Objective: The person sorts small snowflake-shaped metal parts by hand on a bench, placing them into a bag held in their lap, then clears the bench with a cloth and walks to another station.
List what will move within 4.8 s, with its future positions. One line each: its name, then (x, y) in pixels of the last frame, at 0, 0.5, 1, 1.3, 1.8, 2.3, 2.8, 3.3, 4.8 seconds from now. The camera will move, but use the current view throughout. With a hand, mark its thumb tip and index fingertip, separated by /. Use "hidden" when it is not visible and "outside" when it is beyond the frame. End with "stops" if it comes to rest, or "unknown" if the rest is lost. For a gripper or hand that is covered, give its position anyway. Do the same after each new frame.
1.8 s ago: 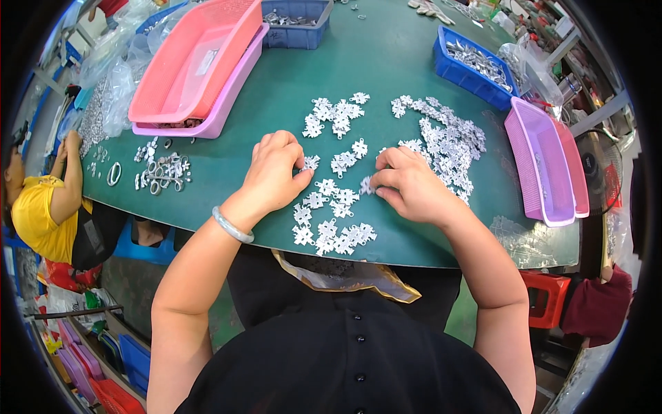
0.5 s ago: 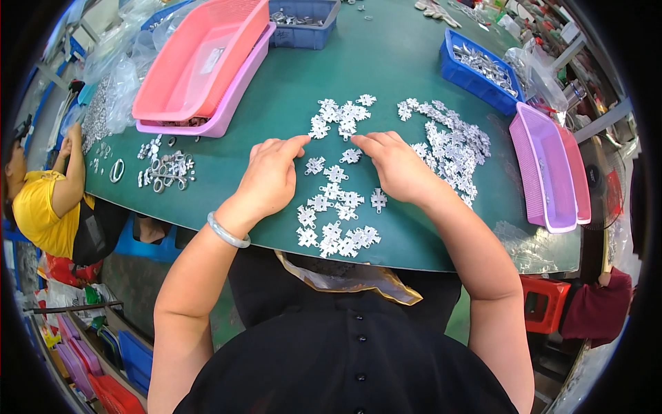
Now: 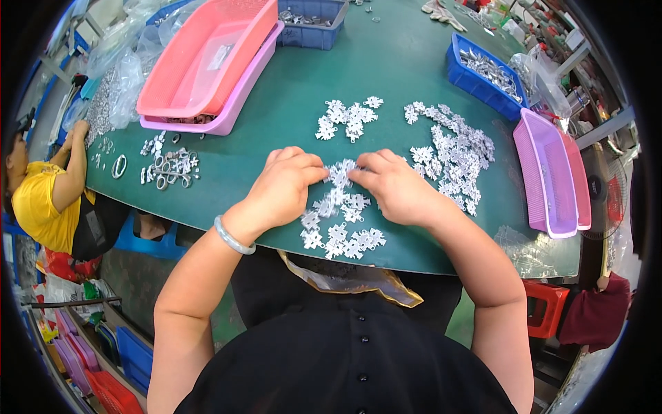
small batch of snowflake-shaped metal parts: (341, 202) (344, 201) (344, 200) (343, 198) (343, 195) (342, 198) (343, 199) (342, 198) (334, 223)
left hand: (301, 180)/(326, 174) (325, 142)/(317, 125) (328, 151)/(332, 134) (327, 152)/(330, 132) (329, 143)/(330, 119) (320, 147)/(325, 138) (315, 150)/(325, 136) (314, 157)/(326, 151) (334, 193)/(337, 164)
right hand: (378, 191)/(355, 177) (356, 140)/(361, 123) (381, 157)/(373, 137) (370, 166)/(356, 151) (370, 132)/(360, 115) (379, 158)/(365, 144) (374, 136)/(374, 121) (376, 152)/(359, 137) (337, 199)/(352, 164)

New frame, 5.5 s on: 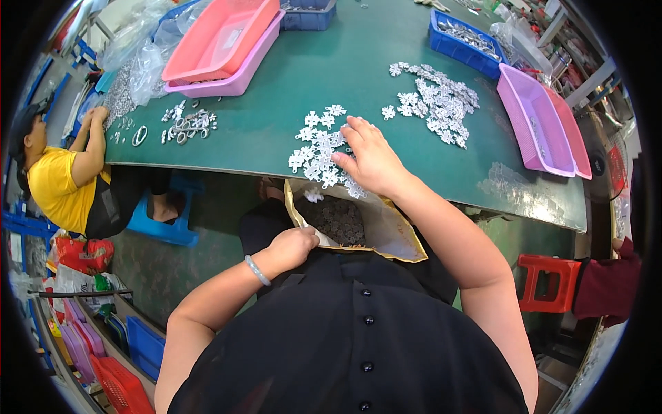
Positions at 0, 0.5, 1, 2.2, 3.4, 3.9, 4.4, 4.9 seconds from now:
yellow-edged woven bag: (350, 224) (343, 224) (342, 221) (362, 214) stops
small batch of snowflake-shaped metal parts: (325, 153) (314, 153) (302, 148) hidden hidden hidden hidden hidden
large batch of snowflake-shaped metal parts: (440, 101) (440, 101) (440, 101) (401, 102) (390, 114) stops
left hand: (309, 247)/(310, 248) (305, 246)/(307, 247) (306, 247)/(307, 245) (330, 215)/(336, 204) (331, 165)/(330, 148) (340, 163)/(346, 134) (349, 156)/(349, 133) (351, 144)/(355, 122)
right hand: (334, 156)/(345, 129) (337, 193)/(342, 164) (285, 165)/(299, 135) (370, 121)/(385, 92) (377, 172)/(376, 153) (372, 204)/(369, 171) (377, 195)/(376, 168) (385, 174)/(386, 148)

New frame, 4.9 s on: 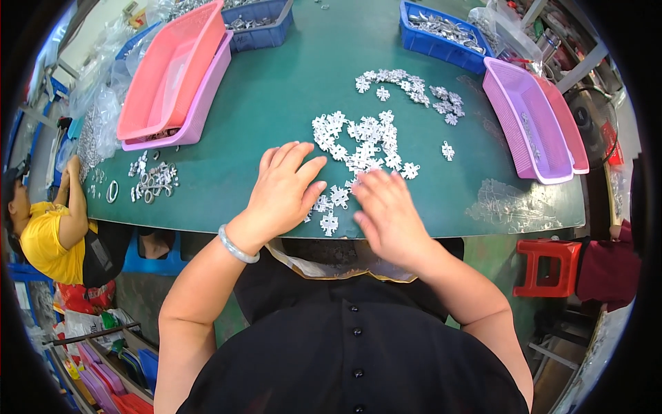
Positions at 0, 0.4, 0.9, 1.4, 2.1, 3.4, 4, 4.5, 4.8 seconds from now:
left hand: (319, 185)/(320, 160) (325, 176)/(333, 159) (323, 180)/(335, 158) (322, 194)/(325, 173) (340, 205)/(353, 174) (332, 221)/(340, 185) (335, 220)/(343, 184) (334, 222)/(332, 171) (336, 222)/(324, 164)
right hand: (360, 215)/(358, 186) (366, 172)/(366, 160) (363, 185)/(361, 176) (365, 205)/(362, 185) (389, 201)/(379, 184) (429, 184)/(424, 167) (376, 203)/(375, 175) (362, 197)/(356, 171) (349, 202)/(339, 175)

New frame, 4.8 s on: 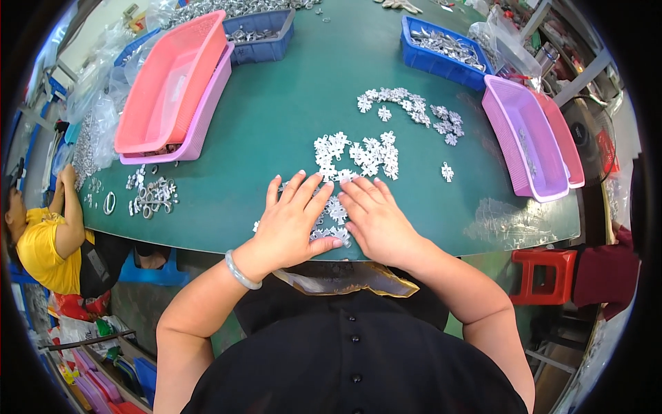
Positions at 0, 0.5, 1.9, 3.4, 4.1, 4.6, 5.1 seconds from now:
yellow-edged woven bag: (343, 278) (343, 278) (343, 278) (327, 270) (326, 276) (334, 272) (349, 279)
large batch of snowflake-shaped metal parts: (352, 169) (338, 172) (327, 194) (300, 230) (375, 160) (376, 152) (378, 164)
left hand: (337, 242)/(326, 185) (333, 242)/(313, 183) (333, 243)/(314, 188) (283, 301)/(287, 299) (286, 299)/(289, 297) (297, 302)/(299, 295) (307, 250)/(311, 234)
right hand: (350, 222)/(341, 196) (338, 216)/(325, 187) (356, 138)/(336, 122) (313, 260)/(310, 233) (304, 281)/(297, 266) (341, 205)/(341, 171) (391, 213)/(388, 195)

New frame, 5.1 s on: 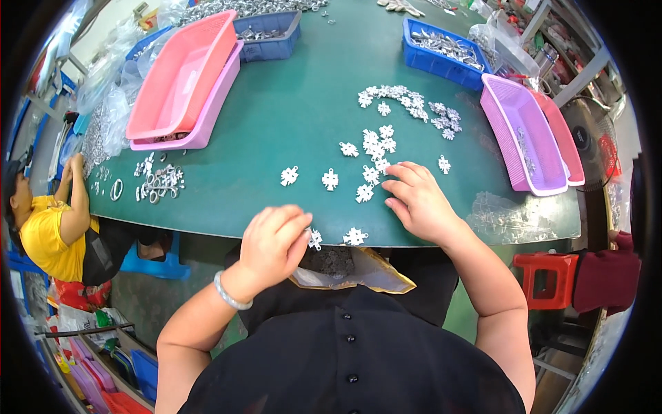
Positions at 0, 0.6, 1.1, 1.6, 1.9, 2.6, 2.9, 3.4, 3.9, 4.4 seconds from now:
large batch of snowflake-shaped metal parts: (374, 153) (375, 146) (372, 149) (371, 154) (370, 145) (365, 156) (372, 156) (372, 165) (353, 164) (338, 164)
left hand: (306, 234)/(309, 218) (336, 215)/(344, 196) (341, 181)/(349, 154) (344, 192)/(353, 172) (347, 179)/(354, 159) (334, 162)/(332, 154) (359, 160)/(365, 141) (358, 175)/(361, 163) (351, 121)/(357, 111) (306, 141)/(315, 108)
right hand: (389, 202)/(385, 185) (386, 195)/(375, 179) (391, 169)/(380, 155) (384, 191)/(377, 178) (378, 184)/(371, 166) (396, 167)/(392, 156) (403, 154)/(391, 144) (416, 177)/(415, 162) (372, 127)/(374, 99) (354, 137)/(347, 125)

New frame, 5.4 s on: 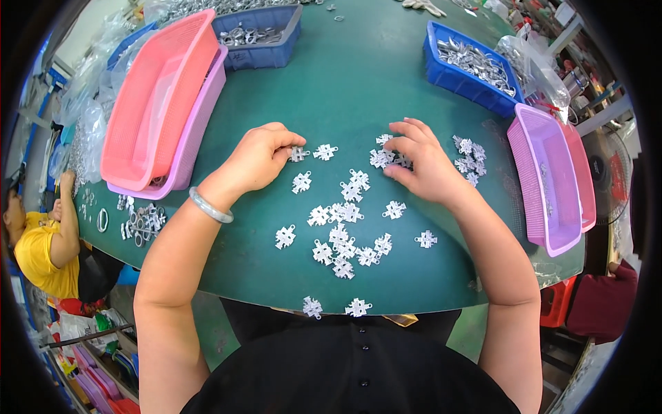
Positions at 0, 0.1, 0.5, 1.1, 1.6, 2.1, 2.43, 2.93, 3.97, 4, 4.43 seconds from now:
large batch of snowflake-shaped metal parts: (345, 217) (344, 223) (346, 222) (349, 224) (350, 216) (351, 223) (354, 227) (360, 227) (368, 223) stops
left hand: (289, 155)/(300, 148) (289, 164)/(300, 159) (316, 180)/(331, 165) (379, 175)/(374, 158) (349, 157)/(349, 149) (369, 167)/(383, 156) (379, 175)/(395, 170) (392, 165)/(426, 152) (394, 186)/(396, 168) (402, 187)/(398, 163) (390, 193)/(386, 173)
right hand: (388, 176)/(385, 152) (386, 179)/(385, 156) (403, 173)/(389, 155) (415, 177)/(405, 163) (415, 172)/(412, 153) (432, 184)/(431, 171) (445, 176)/(435, 164) (452, 184)/(447, 175) (424, 184)/(423, 156) (425, 185)/(425, 157) (423, 176)/(425, 168)

